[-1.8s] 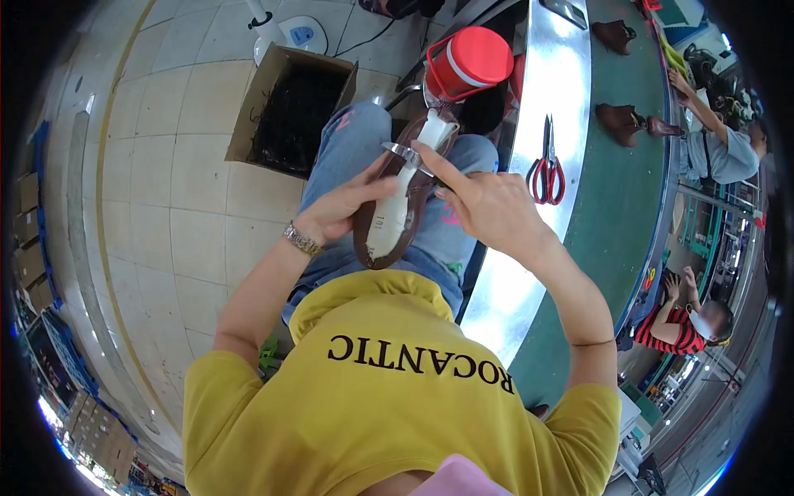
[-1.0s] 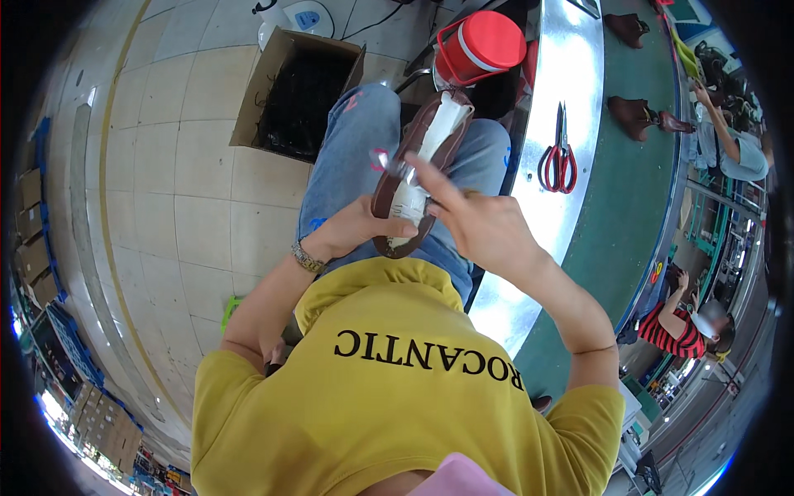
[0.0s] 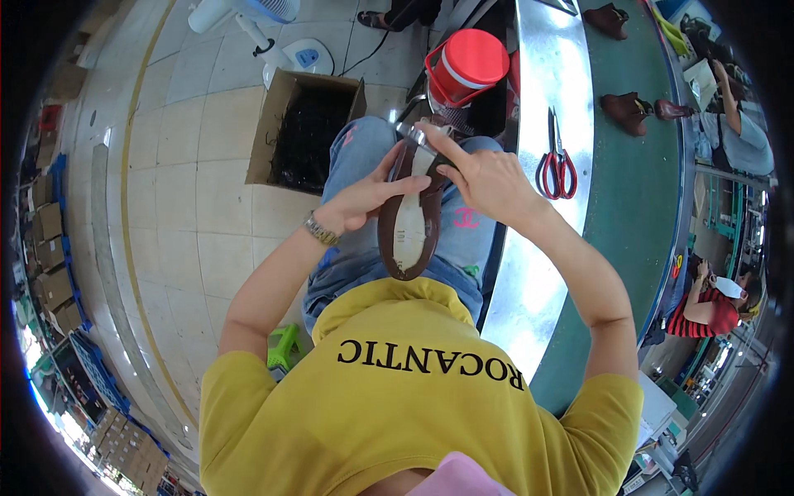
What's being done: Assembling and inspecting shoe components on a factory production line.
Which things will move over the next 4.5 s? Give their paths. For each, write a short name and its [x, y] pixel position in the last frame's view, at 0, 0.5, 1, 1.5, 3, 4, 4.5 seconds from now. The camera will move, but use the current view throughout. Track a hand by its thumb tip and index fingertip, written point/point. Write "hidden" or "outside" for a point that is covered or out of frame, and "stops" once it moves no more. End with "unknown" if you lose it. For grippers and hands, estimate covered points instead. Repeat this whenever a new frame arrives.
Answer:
brown leather ankle boot: [413, 205] [456, 169] [516, 192] [601, 230] [612, 259] stops
brown leather ankle boot: [625, 112] [625, 112] [625, 112] [625, 112] [466, 214] [401, 210] [416, 213]
green-handled lasting pliers: [432, 149] [531, 237] [528, 260] [528, 260] [528, 260] [522, 236] [487, 201]
left hand: [427, 187]/[416, 155] [448, 248]/[439, 136] [486, 248]/[510, 144] [490, 240]/[502, 184] [476, 277]/[495, 180] [441, 184]/[424, 156] [447, 175]/[425, 139]
right hand: [446, 169]/[427, 124] [518, 252]/[539, 227] [480, 252]/[531, 206] [593, 242]/[610, 247] [548, 169]/[537, 185] [510, 242]/[524, 216] [489, 215]/[486, 172]

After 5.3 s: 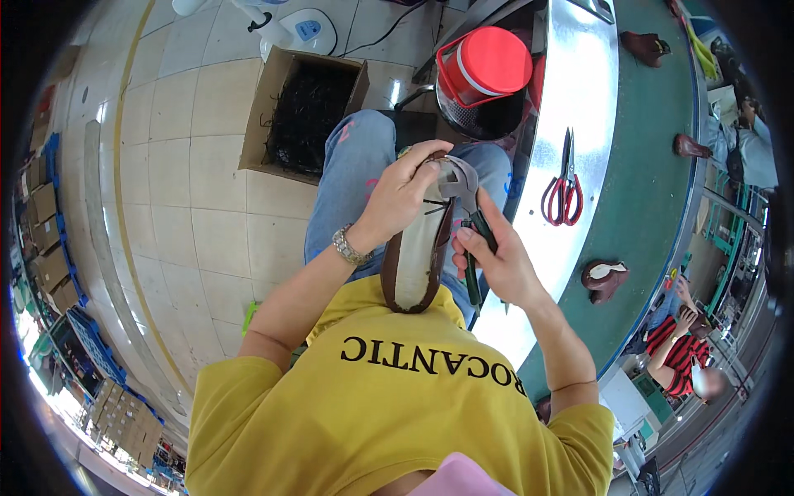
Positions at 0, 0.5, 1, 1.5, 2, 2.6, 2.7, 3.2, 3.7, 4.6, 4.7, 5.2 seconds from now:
green-handled lasting pliers: [473, 223] [471, 227] [486, 164] [472, 180] [465, 179] [528, 268] [522, 275] [522, 275] [522, 275] [522, 275] [522, 275] [528, 264]
red-handled scissors: [564, 184] [564, 184] [564, 184] [564, 184] [564, 184] [564, 184] [564, 184] [553, 208] [458, 280] [563, 194] stops
thin black tie strap: [435, 205] [427, 204] [435, 205] [429, 196] [432, 190] [417, 182] [414, 181] [424, 176] [430, 179] hidden hidden hidden
left hand: [435, 165]/[449, 149] [429, 160]/[440, 147] [436, 167]/[442, 149] [428, 165]/[436, 141] [428, 177]/[442, 138] [420, 173]/[439, 133] [419, 171]/[433, 128] [409, 219]/[395, 186] [407, 220]/[402, 188] [446, 195]/[450, 189] [434, 204]/[436, 199] [302, 147]/[282, 125]
right hand: [461, 234]/[473, 185] [466, 246]/[475, 198] [477, 206]/[497, 153] [479, 212]/[479, 149] [462, 196]/[472, 140] [513, 276]/[533, 258] [530, 250]/[548, 235] [548, 222]/[540, 223] [470, 268]/[448, 300] [551, 201]/[567, 199] [553, 200]/[568, 196] [525, 253]/[542, 244]

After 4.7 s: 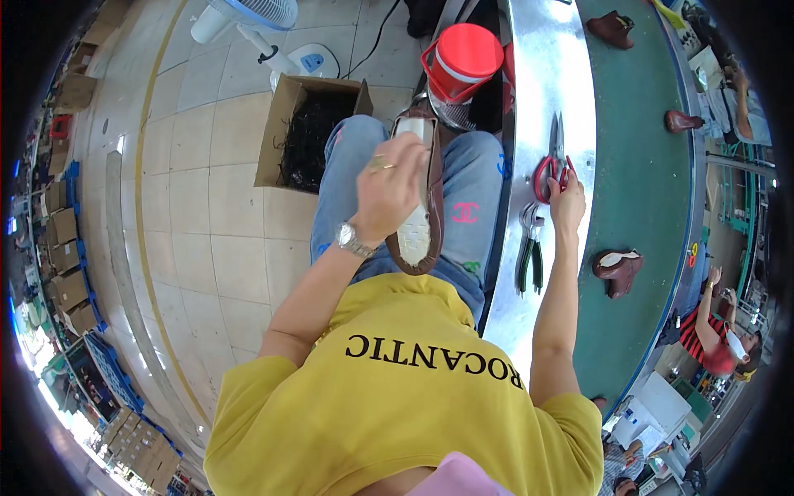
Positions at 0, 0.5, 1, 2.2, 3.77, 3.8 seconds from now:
brown leather ankle boot: [417, 198] [417, 198] [427, 189] [474, 141] stops
green-handled lasting pliers: [530, 247] [534, 233] [531, 235] [538, 180] [555, 131] [535, 142]
left hand: [421, 159]/[421, 153] [308, 139]/[291, 122] [401, 199]/[393, 215] [472, 167]/[484, 115] [478, 165]/[489, 128] [480, 166]/[491, 129]
right hand: [552, 178]/[567, 173] [532, 232]/[548, 221] [524, 246]/[539, 232] [522, 174]/[517, 140] [529, 161]/[544, 122] [527, 165]/[542, 129]

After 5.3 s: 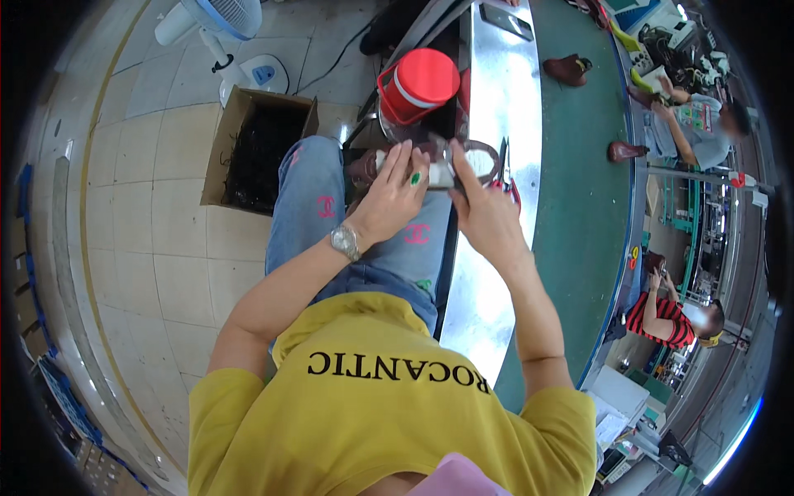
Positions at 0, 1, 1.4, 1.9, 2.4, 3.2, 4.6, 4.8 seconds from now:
brown leather ankle boot: [424, 166] [418, 174] [362, 221] [349, 222] [346, 220] [336, 227] [349, 212] [353, 210]
green-handled lasting pliers: [454, 176] [432, 155] [443, 241] [389, 226] [398, 233] [382, 177] [336, 274] [342, 292]
left hand: [411, 190]/[424, 157] [388, 189]/[393, 137] [368, 230]/[347, 192] [354, 225]/[343, 206] [364, 186]/[376, 168] [370, 198]/[371, 174] [369, 276]/[372, 261] [366, 279]/[367, 266]
right hand: [460, 193]/[461, 142] [438, 183]/[441, 134] [435, 255]/[441, 218] [408, 251]/[384, 200] [406, 255]/[386, 208] [404, 196]/[367, 152] [380, 284]/[330, 262] [391, 288]/[331, 267]

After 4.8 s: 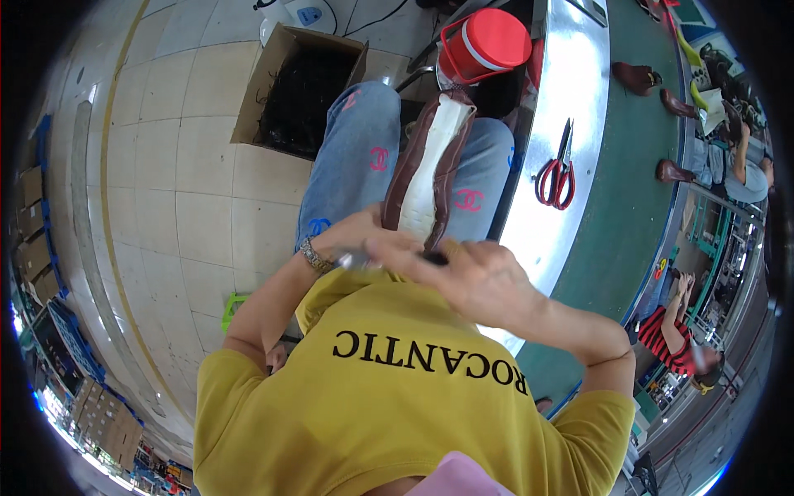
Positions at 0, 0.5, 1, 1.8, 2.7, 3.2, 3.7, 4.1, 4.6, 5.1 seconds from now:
brown leather ankle boot: [427, 171] [429, 178] [418, 177] [493, 155] [576, 209] [598, 264] stops
brown leather ankle boot: [635, 78] [635, 78] [635, 78] [635, 78] [635, 78] [635, 78] [633, 89] [654, 139] [544, 219] [429, 162]
green-handled lasting pliers: [391, 258] [423, 231] [484, 132] [524, 229] [529, 239] [531, 246] [531, 246] [531, 246] [531, 246] [526, 237]
left hand: [414, 244]/[414, 229] [407, 259]/[420, 225] [446, 167]/[430, 133] [463, 225]/[477, 107] [563, 239]/[576, 186] [661, 341]/[675, 348] [578, 165]/[587, 155] [523, 170]/[528, 155] [500, 268]/[532, 167] [420, 227]/[413, 142]
right hand: [445, 260]/[388, 231] [458, 253]/[423, 212] [490, 164]/[486, 106] [511, 243]/[531, 224] [552, 242]/[584, 226] [610, 198]/[618, 199] [624, 81]/[635, 84] [682, 143]/[676, 142] [602, 163]/[585, 162] [532, 204]/[548, 187]

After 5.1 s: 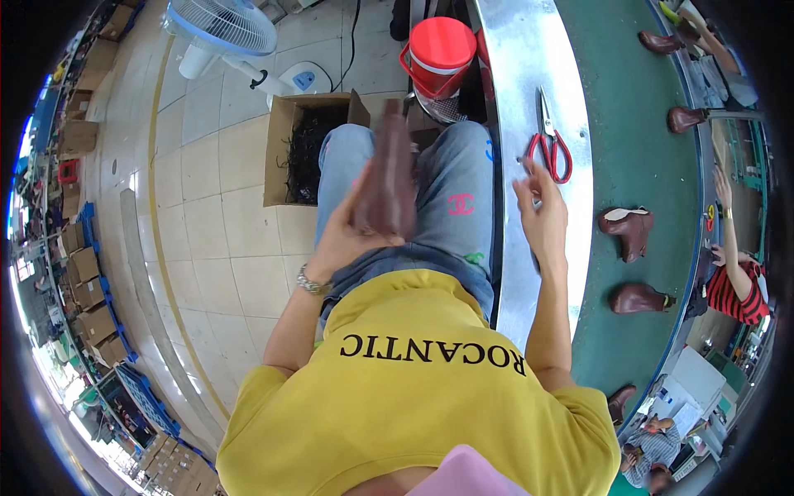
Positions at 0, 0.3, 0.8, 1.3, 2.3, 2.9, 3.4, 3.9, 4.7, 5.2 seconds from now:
brown leather ankle boot: [387, 176] [357, 196] [389, 185] [391, 188] [389, 180] [389, 183] [386, 187] [387, 184] [396, 187] [397, 186]
green-handled lasting pliers: [536, 223] [534, 220] [489, 198] [438, 157] [439, 83] [395, 94] [408, 127] [539, 232] [510, 201] [510, 201]
red-handled scissors: [547, 141] [547, 141] [547, 141] [547, 141] [547, 141] [547, 141] [547, 141] [547, 141] [503, 213] [430, 223]
left hand: [401, 236]/[372, 164] [356, 196]/[353, 176] [406, 162]/[394, 145] [398, 126]/[410, 109] [397, 124]/[408, 116] [392, 129]/[403, 116] [388, 147]/[387, 110] [383, 188]/[384, 173] [384, 187]/[377, 178] [388, 186]/[380, 170]
right hand: [518, 186]/[530, 163] [530, 234]/[545, 216] [486, 205]/[490, 171] [428, 163]/[443, 137] [437, 132]/[434, 72] [416, 128]/[391, 62] [425, 148]/[406, 96] [528, 252]/[547, 226] [521, 247]/[490, 228] [427, 224]/[438, 265]

